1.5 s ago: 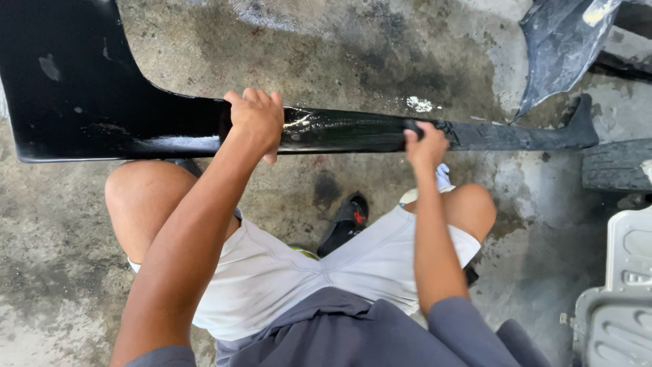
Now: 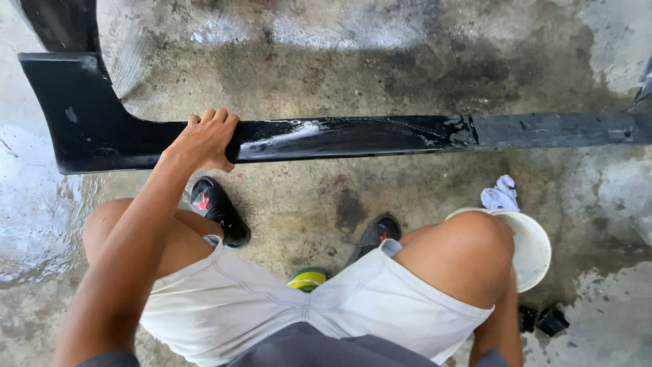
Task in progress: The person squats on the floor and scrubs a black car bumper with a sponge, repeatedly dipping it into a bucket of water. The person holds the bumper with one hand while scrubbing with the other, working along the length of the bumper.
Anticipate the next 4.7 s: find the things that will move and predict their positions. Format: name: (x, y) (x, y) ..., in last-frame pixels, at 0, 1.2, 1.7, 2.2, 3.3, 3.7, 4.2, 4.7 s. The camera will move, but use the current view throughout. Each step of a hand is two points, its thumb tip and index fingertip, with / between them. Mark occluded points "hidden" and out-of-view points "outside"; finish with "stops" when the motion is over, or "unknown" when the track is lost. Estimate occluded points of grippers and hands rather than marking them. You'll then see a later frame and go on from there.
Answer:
long black car bumper panel: (301, 140) (301, 119) (303, 128) (306, 127) (307, 129) (304, 134) (305, 129) (313, 130)
small black and tan sponge block: hidden (343, 92) (446, 165) (516, 215) (537, 185) (485, 245) (510, 193) (409, 121)
left hand: (229, 172)/(233, 121) (264, 151)/(263, 94) (246, 161)/(248, 105) (244, 159)/(247, 107) (253, 164)/(252, 109) (219, 167)/(223, 114) (226, 165)/(227, 110) (244, 162)/(244, 109)
right hand: (485, 234)/(492, 230) (361, 112)/(353, 86) (499, 238)/(511, 236) (524, 227)/(519, 213) (530, 184)/(535, 175) (479, 231)/(481, 238) (506, 212)/(519, 197) (404, 130)/(416, 119)

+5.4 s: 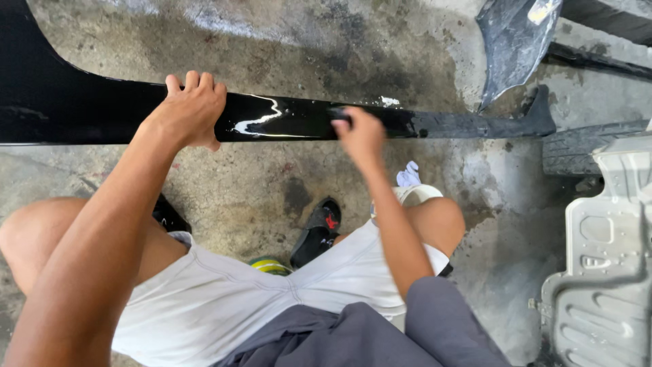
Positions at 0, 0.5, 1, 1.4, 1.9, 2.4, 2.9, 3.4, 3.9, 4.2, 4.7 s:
long black car bumper panel: (275, 117) (270, 120) (270, 118) (262, 120) (259, 118) (261, 110) (262, 111) (264, 102) (261, 101) (259, 104) (258, 115)
small black and tan sponge block: (340, 116) (402, 123) (377, 125) (479, 135) (410, 148) (349, 159) (288, 176) (398, 156) (278, 184) (272, 215) (276, 220)
white plastic bucket: (412, 201) (412, 201) (412, 201) (412, 201) (413, 208) (372, 166) (306, 158) (292, 159) (290, 161) (287, 194) (286, 215)
left hand: (210, 149)/(208, 101) (208, 152)/(209, 97) (201, 149)/(202, 95) (191, 153)/(207, 91) (171, 151)/(184, 93) (176, 140)/(194, 83) (187, 144)/(204, 83) (199, 128)/(206, 74) (196, 129)/(200, 77) (185, 132)/(192, 81) (186, 144)/(193, 93)
right hand: (338, 124)/(348, 116) (386, 121)/(396, 115) (371, 126)/(381, 118) (470, 137)/(472, 140) (382, 199)/(385, 201) (338, 184)/(337, 178) (298, 194)/(291, 185) (389, 170)/(384, 154) (263, 180)/(277, 176) (255, 214)/(274, 211) (270, 221)/(275, 210)

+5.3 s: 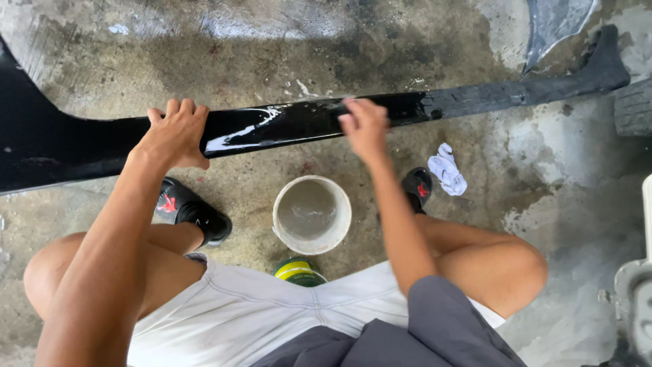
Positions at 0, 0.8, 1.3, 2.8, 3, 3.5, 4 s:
small black and tan sponge block: (347, 108) (421, 123) (395, 121) (329, 111) (266, 126) (271, 122) (346, 106)
left hand: (203, 168)/(200, 117) (201, 167)/(197, 118) (198, 165)/(195, 116) (208, 169)/(205, 118) (208, 165)/(207, 114) (218, 170)/(215, 119) (212, 162)/(212, 112)
right hand: (347, 120)/(351, 105) (400, 118)/(414, 107) (382, 124)/(398, 114) (324, 124)/(327, 110) (282, 141)/(274, 125) (287, 132)/(287, 116) (346, 117)/(351, 103)

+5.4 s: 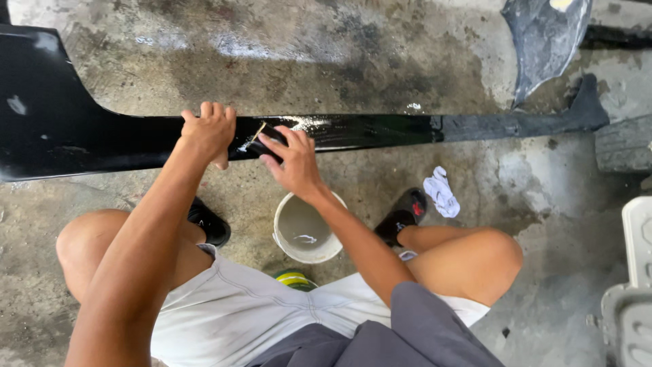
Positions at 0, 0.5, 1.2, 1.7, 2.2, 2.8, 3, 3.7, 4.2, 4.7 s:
long black car bumper panel: (285, 135) (284, 136) (279, 141) (267, 140) (235, 131) (213, 136) (214, 142) (209, 144) (207, 158) (207, 158)
small black and tan sponge block: (265, 142) (388, 150) (364, 152) (427, 154) (408, 151) (378, 169) (369, 183) (309, 220) (297, 228) (276, 158)
left hand: (219, 169)/(224, 119) (214, 170)/(218, 123) (295, 176)/(293, 117) (286, 165)/(294, 116) (239, 158)/(253, 105) (199, 167)/(210, 109) (208, 175)/(209, 120) (215, 172)/(228, 118) (229, 184)/(236, 136) (225, 186)/(240, 133)
right hand: (276, 154)/(274, 135) (410, 135)/(402, 125) (379, 144)/(382, 125) (446, 140)/(440, 123) (427, 150)/(424, 127) (395, 171)/(389, 148) (382, 179)/(378, 172) (310, 231)/(311, 213) (292, 220)/(292, 209) (284, 172)/(288, 154)

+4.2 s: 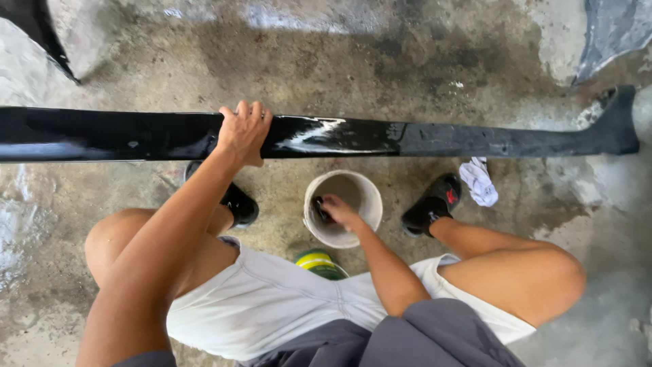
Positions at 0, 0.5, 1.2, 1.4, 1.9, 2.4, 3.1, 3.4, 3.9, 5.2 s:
long black car bumper panel: (236, 137) (236, 137) (245, 144) (255, 146) (256, 143) (258, 134) (259, 136) (260, 133) (261, 128) (264, 133)
small black and tan sponge block: (323, 209) (305, 138) (349, 135) (438, 143) (421, 144) (385, 146) (455, 157) (374, 154) (350, 160) (457, 154)
right hand: (318, 201)/(319, 190) (312, 153)/(317, 134) (346, 145)/(354, 131) (417, 140)/(430, 133) (408, 144)/(421, 136) (377, 158)/(389, 151) (442, 147)/(453, 152) (372, 151)/(388, 153) (351, 160)/(362, 162) (440, 144)/(450, 149)

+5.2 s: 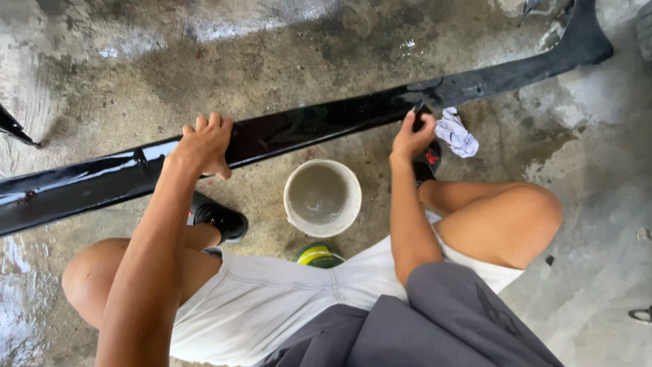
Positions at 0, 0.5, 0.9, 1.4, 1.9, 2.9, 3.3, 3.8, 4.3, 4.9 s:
small black and tan sponge block: (421, 114) (402, 103) (276, 129) (273, 125) (316, 110) (364, 105) (343, 110) (307, 128) (271, 131) (273, 132)
left hand: (221, 178)/(224, 127) (228, 181)/(225, 130) (230, 183)/(226, 132) (235, 180)/(233, 130) (238, 180)/(235, 130) (243, 174)/(241, 125) (245, 175)/(243, 127) (245, 176)/(243, 126) (251, 171)/(250, 123) (255, 169)/(252, 122)
right hand: (402, 110)/(413, 111) (381, 107)/(390, 101) (289, 139)/(293, 130) (282, 141)/(286, 130) (326, 125)/(326, 115) (364, 120)/(360, 108) (357, 124)/(352, 112) (328, 137)/(321, 127) (297, 140)/(292, 129) (300, 139)/(292, 129)

